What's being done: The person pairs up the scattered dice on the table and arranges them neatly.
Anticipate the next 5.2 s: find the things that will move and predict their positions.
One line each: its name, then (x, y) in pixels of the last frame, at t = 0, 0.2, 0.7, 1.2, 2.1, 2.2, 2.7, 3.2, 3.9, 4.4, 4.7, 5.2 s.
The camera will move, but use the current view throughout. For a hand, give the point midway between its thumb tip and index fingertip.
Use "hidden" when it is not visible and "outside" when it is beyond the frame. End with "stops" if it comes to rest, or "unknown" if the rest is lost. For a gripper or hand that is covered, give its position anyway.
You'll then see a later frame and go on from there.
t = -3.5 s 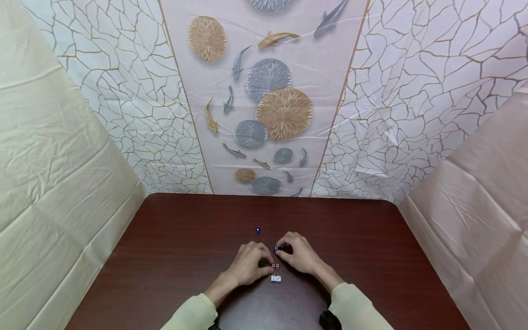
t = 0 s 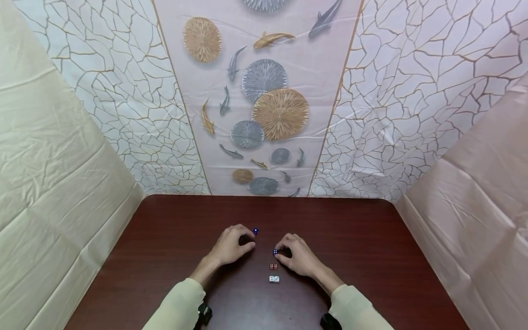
blue die: (256, 231) (256, 231) (256, 231) (255, 232) (256, 232) (256, 232) (255, 234) (257, 240) (265, 251) (270, 252) stops
left hand: (260, 239) (258, 235) (257, 231) (260, 231) (261, 231) (261, 231) (261, 233) (263, 240) (270, 250) (275, 251) stops

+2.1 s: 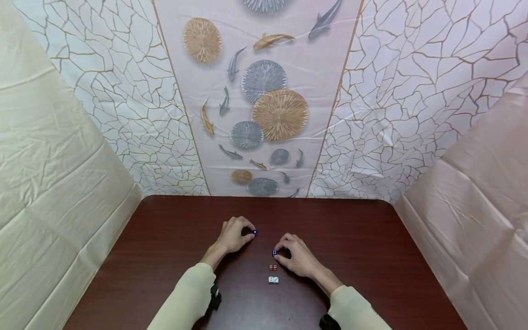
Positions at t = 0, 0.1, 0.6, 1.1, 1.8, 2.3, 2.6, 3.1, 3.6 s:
blue die: (255, 233) (255, 233) (254, 234) (257, 241) (264, 251) (269, 252) stops
left hand: (260, 232) (260, 232) (260, 233) (262, 240) (269, 250) (274, 252) stops

